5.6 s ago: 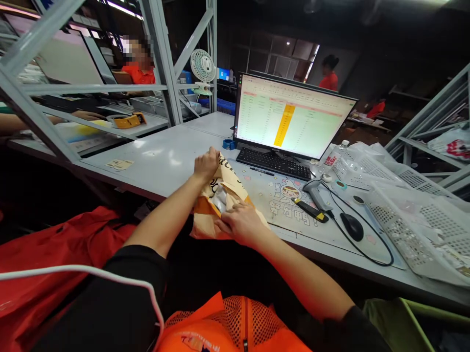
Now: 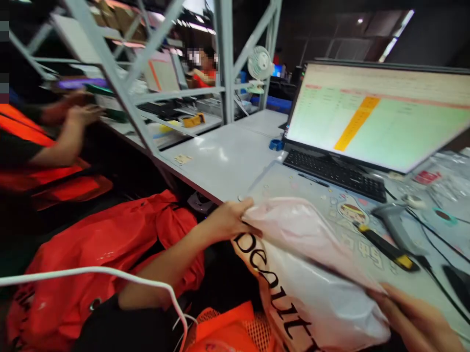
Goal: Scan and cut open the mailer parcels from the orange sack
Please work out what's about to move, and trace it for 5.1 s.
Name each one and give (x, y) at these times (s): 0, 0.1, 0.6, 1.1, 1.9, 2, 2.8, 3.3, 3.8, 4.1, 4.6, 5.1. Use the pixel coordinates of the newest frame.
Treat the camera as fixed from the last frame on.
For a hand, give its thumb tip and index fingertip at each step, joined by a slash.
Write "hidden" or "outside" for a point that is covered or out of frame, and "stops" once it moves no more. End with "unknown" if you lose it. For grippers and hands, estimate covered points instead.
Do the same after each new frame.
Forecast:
cream and white plastic mailer with black lettering: (308, 274) (317, 280) (304, 229) (287, 217) (275, 224) (274, 223) (275, 225) (276, 225) (281, 212) (273, 210) (275, 204) (273, 205)
left hand: (264, 233)/(256, 217) (266, 229)/(258, 215) (271, 201)/(258, 202) (242, 177)/(246, 168) (322, 237)/(316, 219) (323, 236)/(319, 218) (322, 233)/(319, 218) (322, 237)/(319, 220) (317, 216)/(297, 215) (325, 239)/(326, 214) (329, 245)/(326, 222) (329, 244)/(326, 222)
right hand: (380, 297)/(372, 287) (393, 289)/(380, 279) (355, 256)/(350, 252) (361, 260)/(345, 238) (284, 190)/(280, 187) (287, 188)/(281, 187) (288, 188)/(282, 188) (288, 193)/(285, 192) (319, 207)/(324, 215) (328, 195)/(332, 203) (351, 197)/(349, 195) (387, 227)/(405, 229)

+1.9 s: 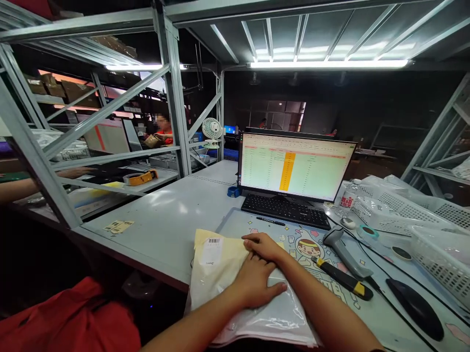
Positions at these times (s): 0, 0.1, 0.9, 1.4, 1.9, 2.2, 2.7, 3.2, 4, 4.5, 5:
cream and white plastic mailer with black lettering: (239, 288) (237, 287) (238, 289) (239, 290) (242, 270) (236, 268) (237, 259) (235, 261) (237, 258) (237, 257) (235, 262)
grey handheld barcode scanner: (345, 251) (345, 251) (345, 251) (345, 251) (345, 251) (345, 251) (345, 251) (343, 245) (335, 250) (335, 248) (336, 245)
left hand: (287, 288)/(279, 267) (287, 288)/(281, 265) (286, 283)/(281, 264) (286, 289)/(282, 267) (274, 265)/(257, 269) (292, 290)/(288, 257) (296, 297)/(290, 267) (296, 295)/(290, 267) (288, 280)/(286, 267) stops
right hand: (242, 241)/(240, 237) (244, 238)/(241, 237) (247, 238)/(242, 238) (248, 243)/(246, 243) (279, 251)/(286, 259) (286, 235)/(291, 242) (303, 233)/(302, 231) (341, 255)/(354, 252) (350, 261)/(345, 270) unknown

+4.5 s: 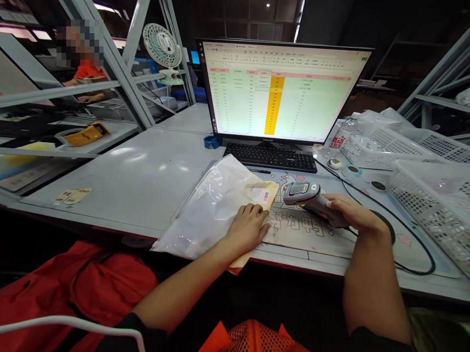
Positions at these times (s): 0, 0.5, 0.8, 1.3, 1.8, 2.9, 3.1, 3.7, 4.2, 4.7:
black computer mouse: (385, 227) (385, 227) (375, 211) (372, 227) (372, 216) (368, 212) stops

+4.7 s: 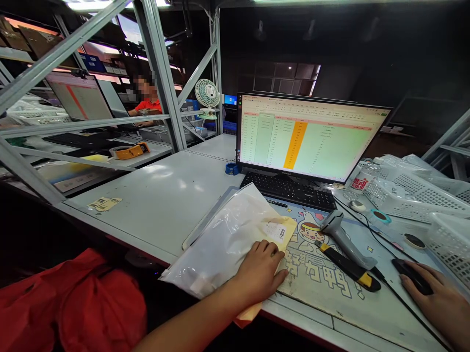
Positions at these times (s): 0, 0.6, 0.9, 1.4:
cream and white plastic mailer with black lettering: (229, 244) (229, 244) (228, 245) (222, 255)
left hand: (289, 273)/(285, 259) (289, 273)/(286, 258) (290, 274)/(286, 259) outside/(289, 315)

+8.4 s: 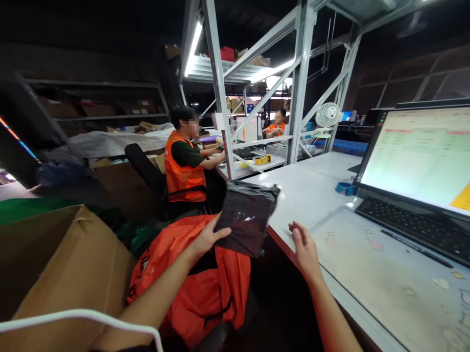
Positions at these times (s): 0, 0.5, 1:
black plastic-wrapped parcel: (246, 217) (352, 243) (353, 244)
left hand: (230, 228)/(230, 211) (330, 236)/(317, 204) (328, 244)/(322, 224)
right hand: (296, 230)/(292, 224) (357, 263)/(386, 263) (353, 273)/(386, 272)

